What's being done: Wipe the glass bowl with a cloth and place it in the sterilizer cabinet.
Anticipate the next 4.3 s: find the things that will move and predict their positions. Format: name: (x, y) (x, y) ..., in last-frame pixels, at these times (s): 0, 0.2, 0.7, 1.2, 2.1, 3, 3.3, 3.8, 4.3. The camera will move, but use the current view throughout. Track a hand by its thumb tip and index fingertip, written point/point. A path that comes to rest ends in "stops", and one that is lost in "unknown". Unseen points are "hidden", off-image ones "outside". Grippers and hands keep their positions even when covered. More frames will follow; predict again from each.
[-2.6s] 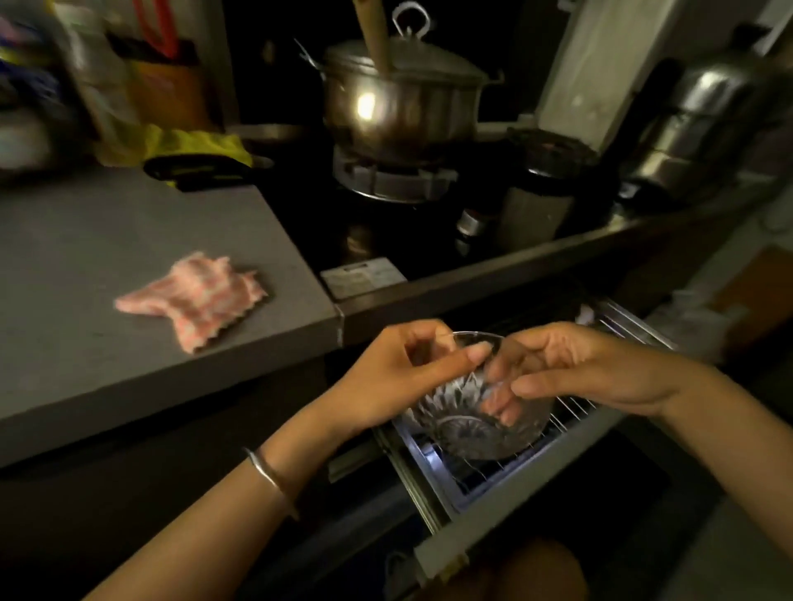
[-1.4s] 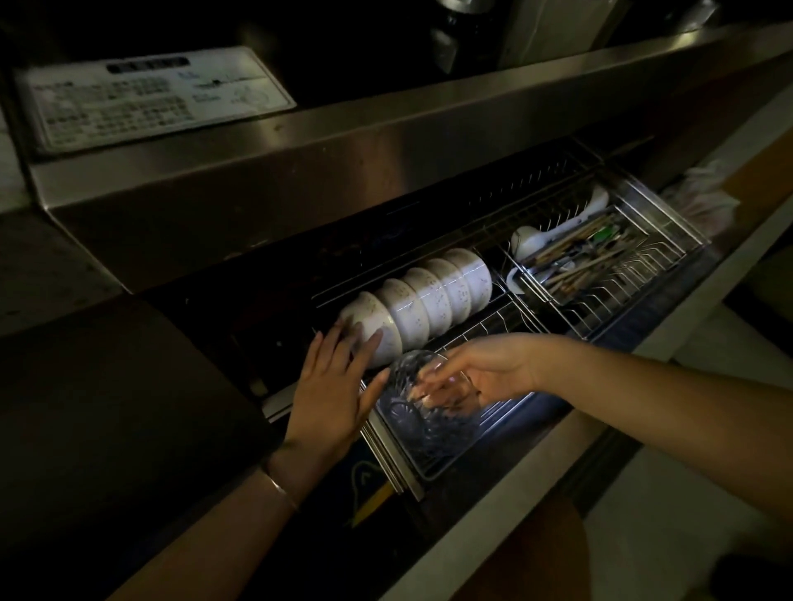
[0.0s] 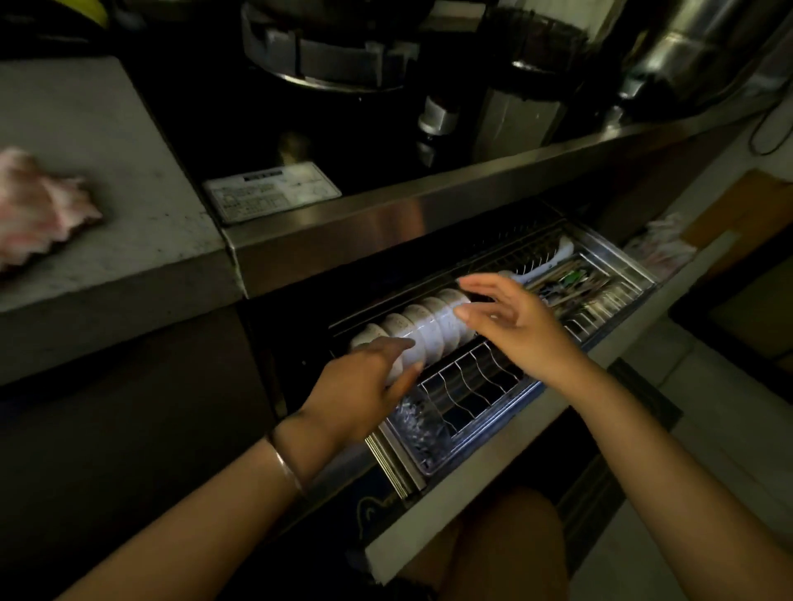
pink and white striped cloth: (35, 211) (35, 211) (35, 211) outside hidden outside hidden hidden hidden
left hand: (422, 361)/(419, 329) (418, 329)/(435, 296) outside outside unknown
right hand: (456, 312)/(455, 285) (450, 273)/(453, 230) (21, 166)/(33, 116) outside unknown

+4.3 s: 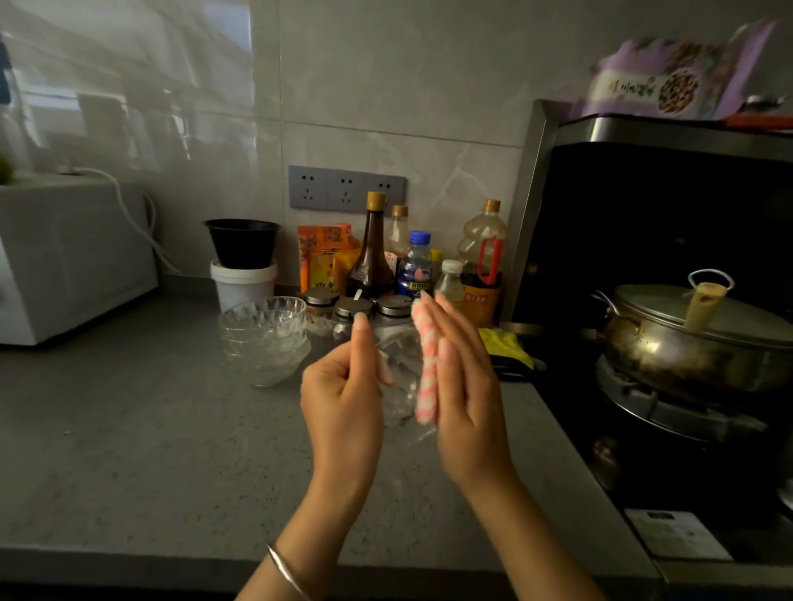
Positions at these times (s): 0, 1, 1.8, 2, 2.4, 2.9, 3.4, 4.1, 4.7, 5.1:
clear patterned glass bowl: (400, 378) (415, 391) (400, 379) (405, 381) (395, 384) (396, 379) (389, 385) (386, 386) (398, 395) (384, 386)
pink and white striped cloth: (426, 362) (461, 372) (417, 369) (427, 347) (409, 361) (454, 369) (412, 380) (384, 362) (434, 359) (412, 372)
left hand: (365, 321)/(390, 389) (351, 330)/(371, 393) (356, 311)/(367, 381) (353, 306)/(363, 383) (356, 311)/(362, 384) (330, 307)/(375, 344) (335, 310)/(347, 377) (346, 316)/(368, 372) (337, 313)/(378, 356) (333, 316)/(330, 374)
right hand: (446, 337)/(431, 289) (460, 323)/(437, 337) (401, 388)/(403, 318) (433, 323)/(405, 276) (410, 330)/(385, 296) (451, 316)/(450, 381) (422, 373)/(418, 309) (390, 352)/(376, 298) (428, 318)/(437, 377) (421, 360)/(408, 309)

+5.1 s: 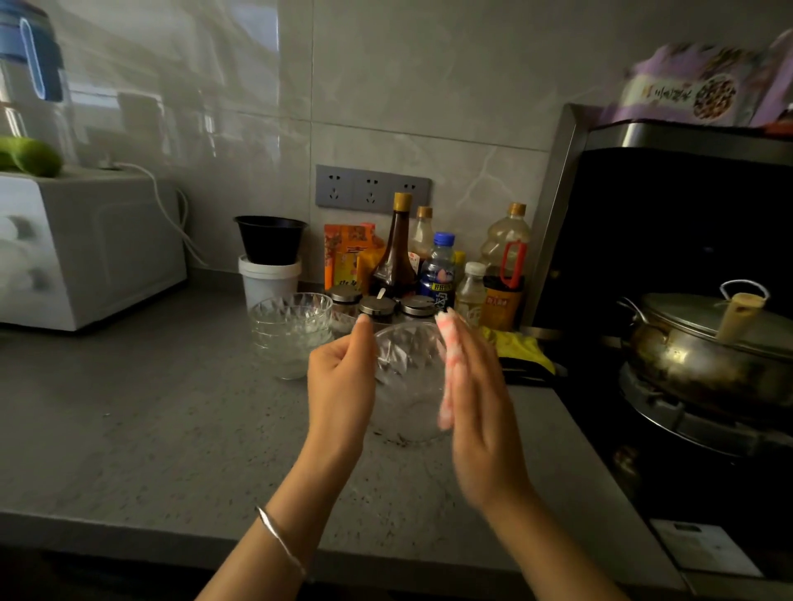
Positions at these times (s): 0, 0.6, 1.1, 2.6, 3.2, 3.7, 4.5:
clear patterned glass bowl: (413, 383) (416, 374) (418, 381) (439, 378) (430, 392) stops
pink and white striped cloth: (449, 369) (432, 354) (434, 346) (441, 384) (447, 367) (478, 366) (462, 397)
left hand: (369, 312)/(366, 368) (370, 312)/(396, 361) (393, 317)/(412, 368) (394, 322)/(412, 380) (392, 316)/(403, 386) (375, 321)/(406, 385) (387, 312)/(395, 375)
right hand: (456, 358)/(445, 307) (400, 382)/(391, 322) (408, 358)/(393, 311) (408, 413)/(386, 350) (463, 327)/(439, 285) (476, 315)/(439, 330) (480, 380)/(473, 318)

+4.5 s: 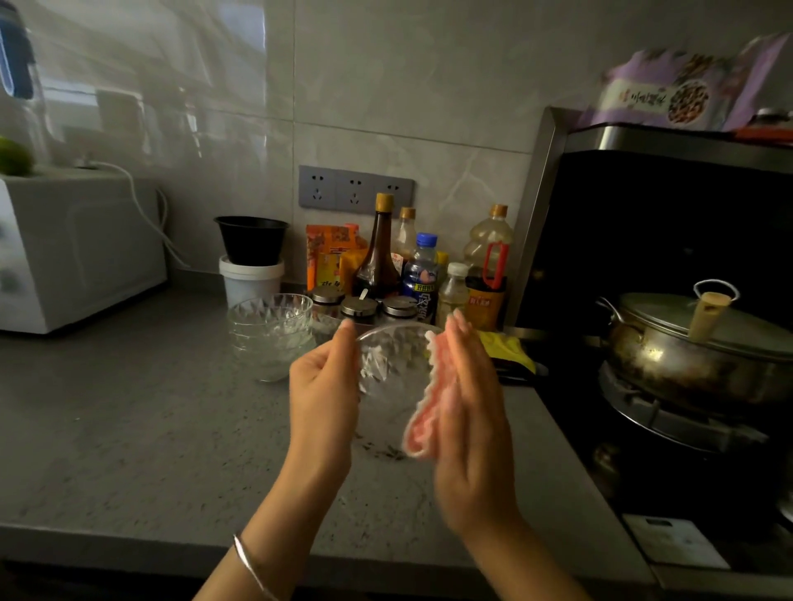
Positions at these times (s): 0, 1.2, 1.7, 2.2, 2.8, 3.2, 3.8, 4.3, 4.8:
clear patterned glass bowl: (400, 390) (419, 405) (404, 394) (402, 394) (423, 391) (401, 417) (409, 403) (416, 385) (405, 399)
pink and white striped cloth: (430, 397) (438, 381) (396, 407) (412, 395) (489, 390) (430, 444) (391, 470) (394, 445) (377, 453)
left hand: (358, 312)/(368, 376) (393, 320)/(403, 391) (391, 327)/(393, 382) (387, 308)/(393, 368) (361, 329)/(425, 367) (393, 385)/(418, 364) (364, 389)/(384, 349) (390, 383)/(394, 345) (381, 395)/(381, 353)
right hand: (447, 380)/(442, 318) (450, 320)/(437, 394) (411, 381)/(396, 319) (425, 348)/(402, 300) (500, 328)/(480, 378) (411, 379)/(375, 367) (352, 538)/(334, 425) (370, 446)/(356, 414) (352, 449)/(344, 429)

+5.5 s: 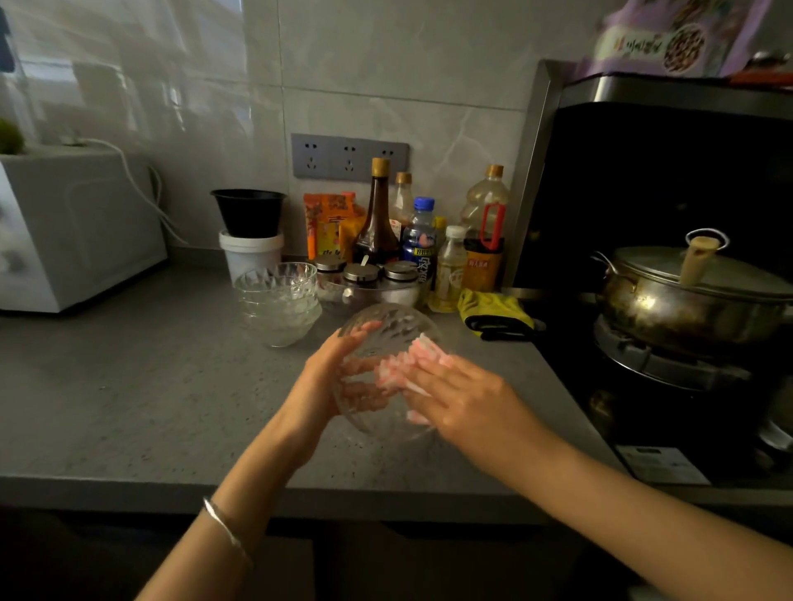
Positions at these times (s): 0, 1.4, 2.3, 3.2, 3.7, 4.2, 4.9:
clear patterned glass bowl: (390, 373) (408, 347) (418, 411) (416, 371) (415, 391) (413, 375) (398, 335)
pink and white striped cloth: (411, 372) (390, 392) (402, 350) (421, 372) (438, 393) (494, 293) (434, 344)
left hand: (373, 337)/(388, 316) (379, 346)/(398, 320) (386, 328)/(433, 340) (370, 319)/(419, 325) (399, 340)/(415, 324) (394, 309)/(375, 378) (354, 275)/(386, 303)
right hand: (416, 413)/(406, 398) (373, 407)/(353, 380) (459, 393)/(408, 362) (401, 431)/(403, 379) (414, 424)/(417, 407) (471, 298)/(470, 249) (436, 317)/(428, 256)

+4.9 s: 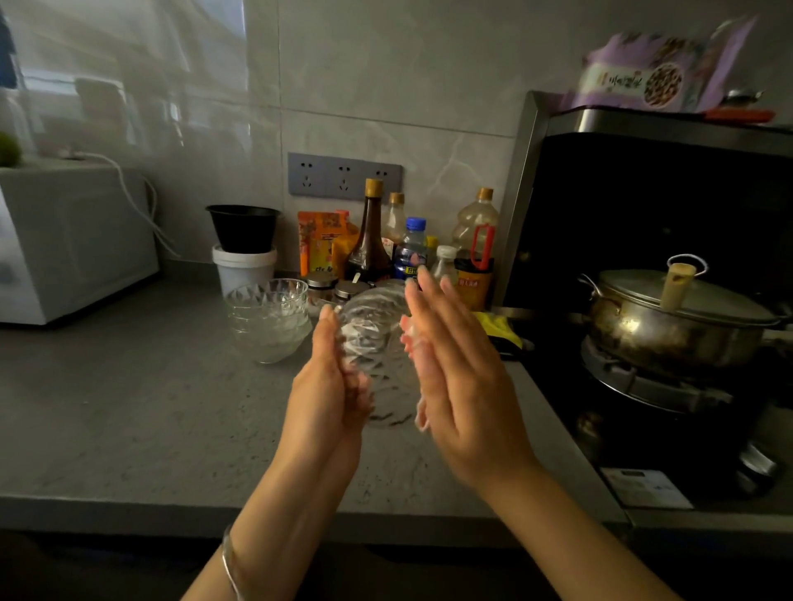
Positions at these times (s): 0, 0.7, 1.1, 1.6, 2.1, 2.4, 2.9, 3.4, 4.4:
clear patterned glass bowl: (384, 356) (398, 364) (393, 401) (453, 431) outside outside outside outside outside
pink and white striped cloth: (416, 366) (390, 367) (489, 382) (512, 457) stops
left hand: (340, 297)/(373, 323) (362, 325)/(413, 346) (356, 349)/(365, 385) (431, 375)/(401, 412) outside outside outside outside outside
right hand: (420, 339)/(414, 279) (384, 362)/(369, 309) (486, 337)/(463, 350) (526, 385)/(499, 373) outside outside outside outside outside

